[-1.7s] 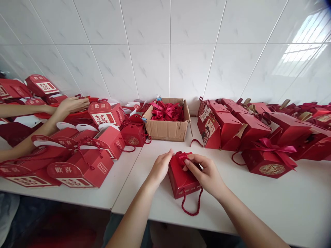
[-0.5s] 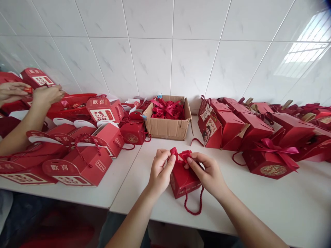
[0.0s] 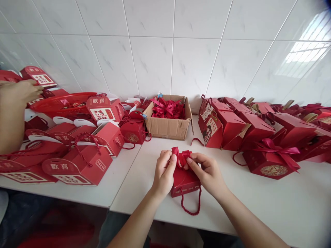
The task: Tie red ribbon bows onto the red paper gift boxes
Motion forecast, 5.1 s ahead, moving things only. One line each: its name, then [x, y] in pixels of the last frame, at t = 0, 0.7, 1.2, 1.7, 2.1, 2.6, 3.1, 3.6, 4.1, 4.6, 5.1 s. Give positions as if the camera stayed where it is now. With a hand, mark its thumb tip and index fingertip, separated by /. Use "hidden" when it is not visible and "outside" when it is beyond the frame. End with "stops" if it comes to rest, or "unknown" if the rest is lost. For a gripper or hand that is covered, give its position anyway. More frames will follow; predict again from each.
red gift box with gold emblem: [185, 179] [185, 181] [184, 179] [184, 179] [184, 179] [185, 178] [182, 177] [181, 178] [183, 179] [178, 174] [178, 176]
red satin ribbon: [182, 158] [193, 148] [191, 153] [186, 157] [188, 158] [187, 158] [186, 160] [183, 160] [182, 160] [181, 161] [180, 157]
left hand: [175, 154]/[177, 166] [196, 148]/[198, 152] [187, 156]/[188, 160] [187, 160]/[186, 158] [185, 160]/[186, 157] [183, 158]/[186, 157] [183, 157]/[183, 156] [177, 156]/[176, 157] [179, 164]/[180, 169] [175, 156]/[178, 158] [176, 154]/[178, 156]
right hand: [187, 159]/[185, 166] [186, 165]/[189, 174] [190, 156]/[190, 158] [190, 158]/[191, 158] [185, 164]/[185, 157] [188, 161]/[187, 162] [187, 159]/[181, 164] [186, 160]/[181, 167] [187, 163]/[186, 160] [179, 191]/[186, 144] [186, 151]/[184, 156]

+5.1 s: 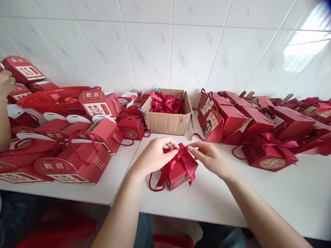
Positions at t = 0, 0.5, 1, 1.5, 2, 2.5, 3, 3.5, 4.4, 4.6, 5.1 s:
red satin ribbon: [182, 153] [178, 153] [178, 153] [174, 157] [173, 158] [174, 157] [175, 154] stops
left hand: [178, 150]/[179, 151] [173, 151]/[174, 153] [175, 149]/[176, 147] [172, 145]/[177, 142] [168, 151]/[169, 152] [172, 151]/[172, 152] [170, 150]/[169, 152] [170, 148]/[172, 150] [172, 146]/[173, 150] [172, 146]/[173, 150] [169, 142]/[171, 147]
right hand: [188, 146]/[185, 151] [182, 149]/[188, 152] [186, 152]/[176, 154] [190, 155]/[172, 161] [191, 154]/[172, 162] [189, 154]/[172, 162] [188, 155]/[180, 155] [188, 154]/[169, 152] [186, 156]/[171, 159] [185, 155]/[171, 157] [185, 155]/[168, 153]

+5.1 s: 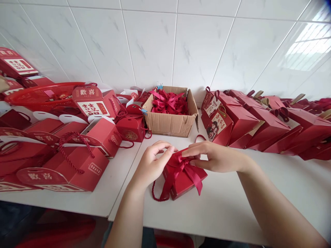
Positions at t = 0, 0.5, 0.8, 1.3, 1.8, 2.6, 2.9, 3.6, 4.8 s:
red satin ribbon: [182, 162] [183, 162] [184, 164] [181, 164] [181, 166] [181, 166] [182, 165] [182, 162] [192, 164]
left hand: [174, 148]/[177, 154] [180, 158]/[182, 154] [184, 159]/[183, 157] [180, 153]/[176, 161] [176, 152]/[172, 158] [175, 152]/[169, 160] [176, 153]/[169, 160] [176, 152]/[173, 155] [189, 163]/[188, 166]
right hand: [193, 163]/[174, 161] [195, 164]/[175, 162] [195, 163]/[181, 165] [195, 162]/[180, 166] [199, 165]/[179, 168] [202, 167]/[180, 168] [205, 167]/[182, 164] [204, 165]/[182, 161] [200, 156]/[196, 157]

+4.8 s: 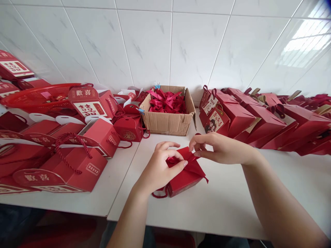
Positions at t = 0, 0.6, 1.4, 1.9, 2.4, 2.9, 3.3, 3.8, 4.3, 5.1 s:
red satin ribbon: [189, 162] [190, 162] [182, 161] [181, 161] [180, 161] [178, 162] [179, 163] [184, 161] [184, 161] [181, 167]
left hand: [186, 161]/[185, 165] [186, 162]/[184, 165] [176, 150]/[170, 160] [176, 149]/[176, 152] [175, 148]/[175, 154] [175, 148]/[174, 155] [175, 147]/[174, 153] [173, 145]/[171, 142] [151, 137]/[145, 135] [157, 142]/[159, 154]
right hand: [196, 154]/[192, 155] [198, 153]/[196, 155] [192, 160]/[193, 161] [196, 164]/[181, 167] [196, 165]/[180, 167] [197, 168]/[177, 164] [195, 169]/[178, 166] [200, 158]/[181, 143] [197, 153]/[182, 133] [176, 193]/[209, 156]

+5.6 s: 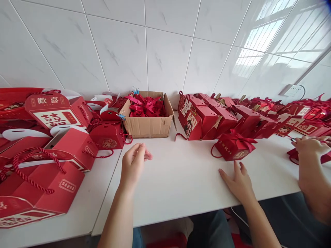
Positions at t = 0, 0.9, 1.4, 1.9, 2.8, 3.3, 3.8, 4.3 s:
red gift box with rounded flaps: [34, 193] [34, 193] [20, 205] [57, 199] [146, 166] stops
left hand: [145, 143]/[146, 154] [121, 150]/[125, 158] [16, 190]/outside [55, 206]/[37, 190] [115, 169]/[113, 170] [116, 147]/[121, 148] [118, 146]/[118, 147] [120, 146]/[120, 147]
right hand: [220, 167]/[235, 160] [136, 182]/[135, 162] [136, 178]/[133, 163] [137, 178]/[134, 164] [157, 142]/[156, 151] [161, 106]/[158, 104] [148, 98]/[149, 98] [150, 110]/[150, 111]

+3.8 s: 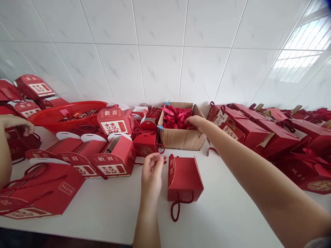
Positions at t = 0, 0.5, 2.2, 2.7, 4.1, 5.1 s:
red satin ribbon: hidden [184, 121] [311, 131] [242, 164] [219, 154] [180, 153]
left hand: [162, 156]/[160, 156] [164, 156]/[161, 156] [190, 169]/[177, 150] [193, 161]/[192, 157] [173, 148]/[174, 146] [123, 148]/[118, 150]
right hand: [185, 109]/[185, 108] [187, 121]/[187, 121] [308, 115]/[290, 117] [219, 160]/[233, 165] [208, 153]/[219, 157] [213, 150]/[217, 156]

